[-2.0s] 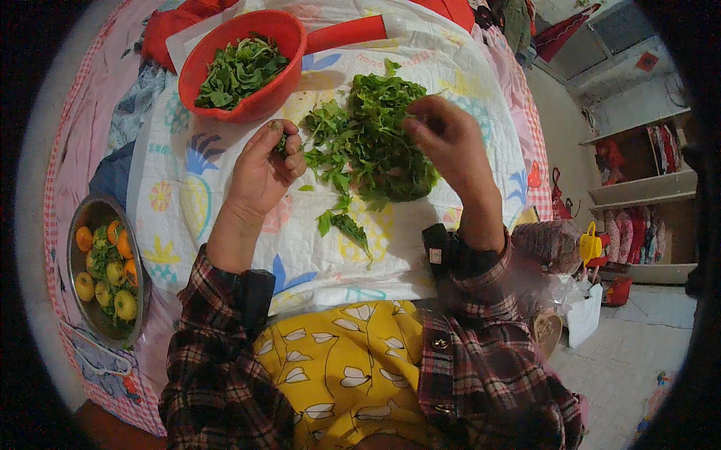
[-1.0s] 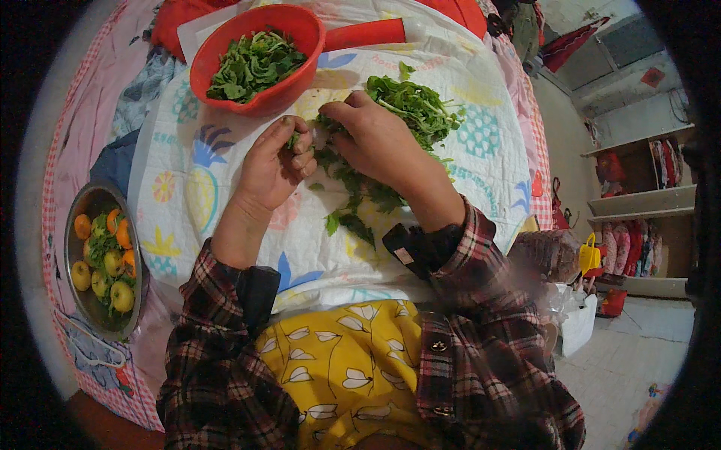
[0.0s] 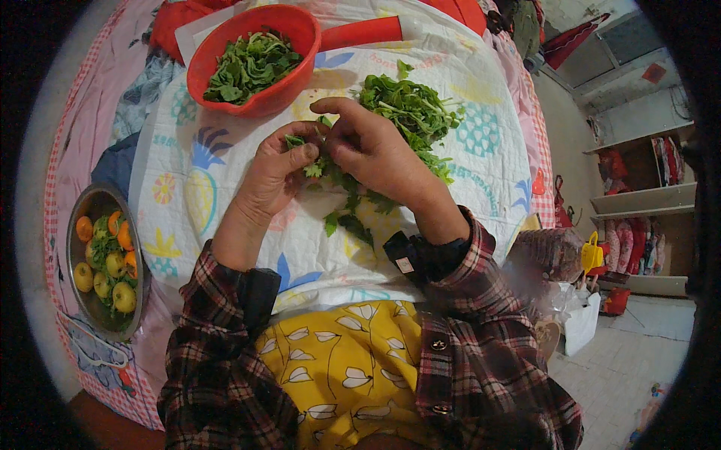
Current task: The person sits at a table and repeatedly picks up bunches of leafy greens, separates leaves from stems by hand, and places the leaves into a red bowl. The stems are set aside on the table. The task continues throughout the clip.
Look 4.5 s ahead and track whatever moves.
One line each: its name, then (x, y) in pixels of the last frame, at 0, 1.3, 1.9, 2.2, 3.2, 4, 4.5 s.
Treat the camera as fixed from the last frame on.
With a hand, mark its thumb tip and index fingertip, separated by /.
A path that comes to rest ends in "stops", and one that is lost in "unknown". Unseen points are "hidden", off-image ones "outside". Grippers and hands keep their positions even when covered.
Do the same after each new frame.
small bunch of leafy greens: (302, 153) (290, 167) (287, 167) (286, 168) (296, 167) (292, 160) (286, 163)
left hand: (312, 147)/(317, 131) (295, 132)/(303, 134) (290, 127)/(302, 133) (290, 129)/(304, 135) (295, 129)/(305, 132) (279, 120)/(295, 128) (276, 118)/(283, 129)
right hand: (330, 146)/(316, 111) (412, 128)/(413, 121) (413, 117)/(415, 108) (406, 109)/(416, 103) (329, 160)/(326, 146) (364, 162)/(351, 141) (370, 165)/(356, 145)

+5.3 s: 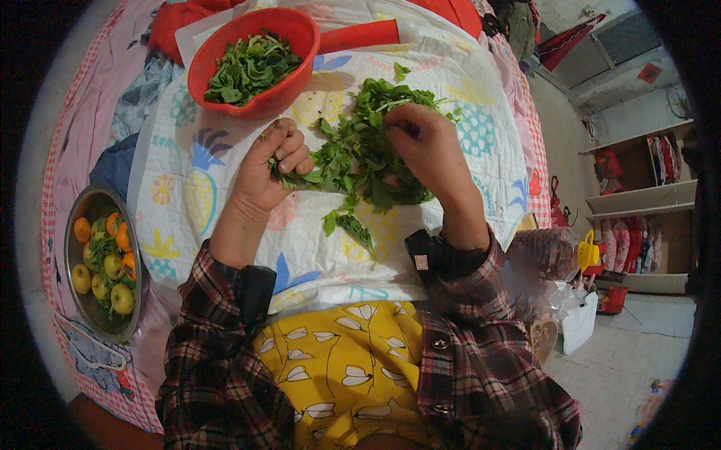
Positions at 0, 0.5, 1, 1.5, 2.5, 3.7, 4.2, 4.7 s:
small bunch of leafy greens: (288, 175) (290, 176) (292, 174) (304, 170) (295, 173) (295, 177) (296, 179) (300, 182)
left hand: (278, 121)/(286, 131) (286, 125)/(300, 128) (308, 145)/(320, 127) (312, 146)/(316, 129) (282, 135)/(287, 130) (307, 143)/(316, 131) (310, 149)/(318, 137) (314, 150)/(321, 140)
right hand: (393, 133)/(391, 122) (403, 114)/(401, 104) (352, 133)/(350, 123) (327, 145)/(329, 139) (417, 120)/(421, 105) (346, 172)/(336, 164) (339, 184)/(328, 177) (336, 185)/(318, 169)

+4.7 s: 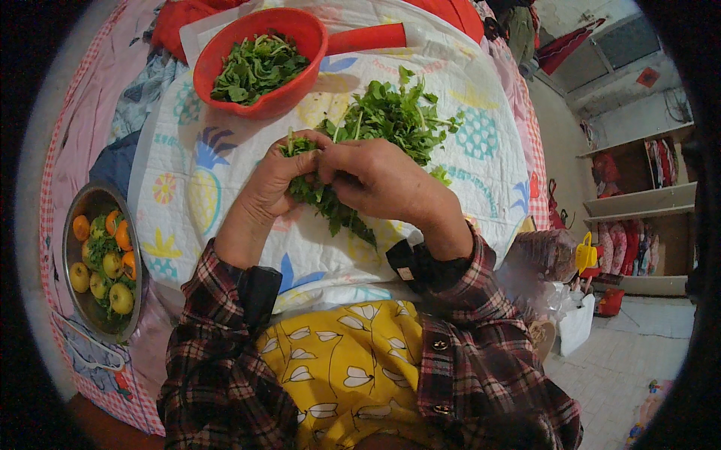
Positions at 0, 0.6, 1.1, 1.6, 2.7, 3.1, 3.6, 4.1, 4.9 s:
left hand: (319, 151)/(325, 141) (324, 163)/(324, 141) (297, 129)/(304, 144) (286, 122)/(291, 140) (297, 129)/(300, 147) (295, 134)/(310, 144) (299, 133)/(312, 137) (299, 131)/(311, 143) (308, 137)/(316, 132)
right hand: (341, 186)/(324, 170) (333, 181)/(330, 164) (343, 171)/(331, 153) (361, 161)/(349, 148) (370, 138)/(368, 124) (342, 165)/(327, 154) (351, 158)/(334, 150) (350, 151)/(344, 138) (332, 156)/(330, 150)

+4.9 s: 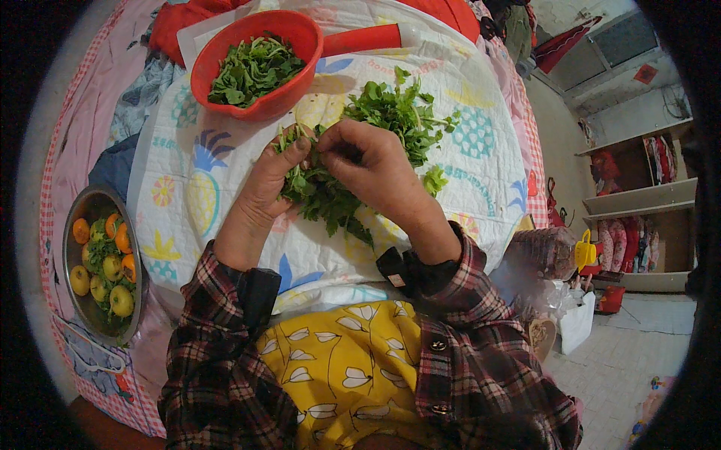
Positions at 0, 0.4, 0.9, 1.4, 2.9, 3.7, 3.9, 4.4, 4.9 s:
leafy green sprig: hidden hidden hidden hidden (354, 151) (356, 144) (360, 151) (336, 172) (324, 190)
left hand: (304, 138)/(312, 133) (305, 135)/(315, 136) (299, 136)/(312, 138) (302, 134)/(321, 137) (298, 134)/(304, 136) (300, 133)/(305, 135) (295, 131)/(298, 141) (305, 143)/(315, 136) (305, 139)/(314, 133)
right hand: (329, 157)/(327, 151) (327, 162)/(325, 154) (329, 163)/(325, 155) (334, 164)/(329, 156) (373, 155)/(374, 149) (378, 138)/(377, 129) (378, 137)/(377, 129) (341, 148)/(339, 142) (322, 169)/(317, 157)

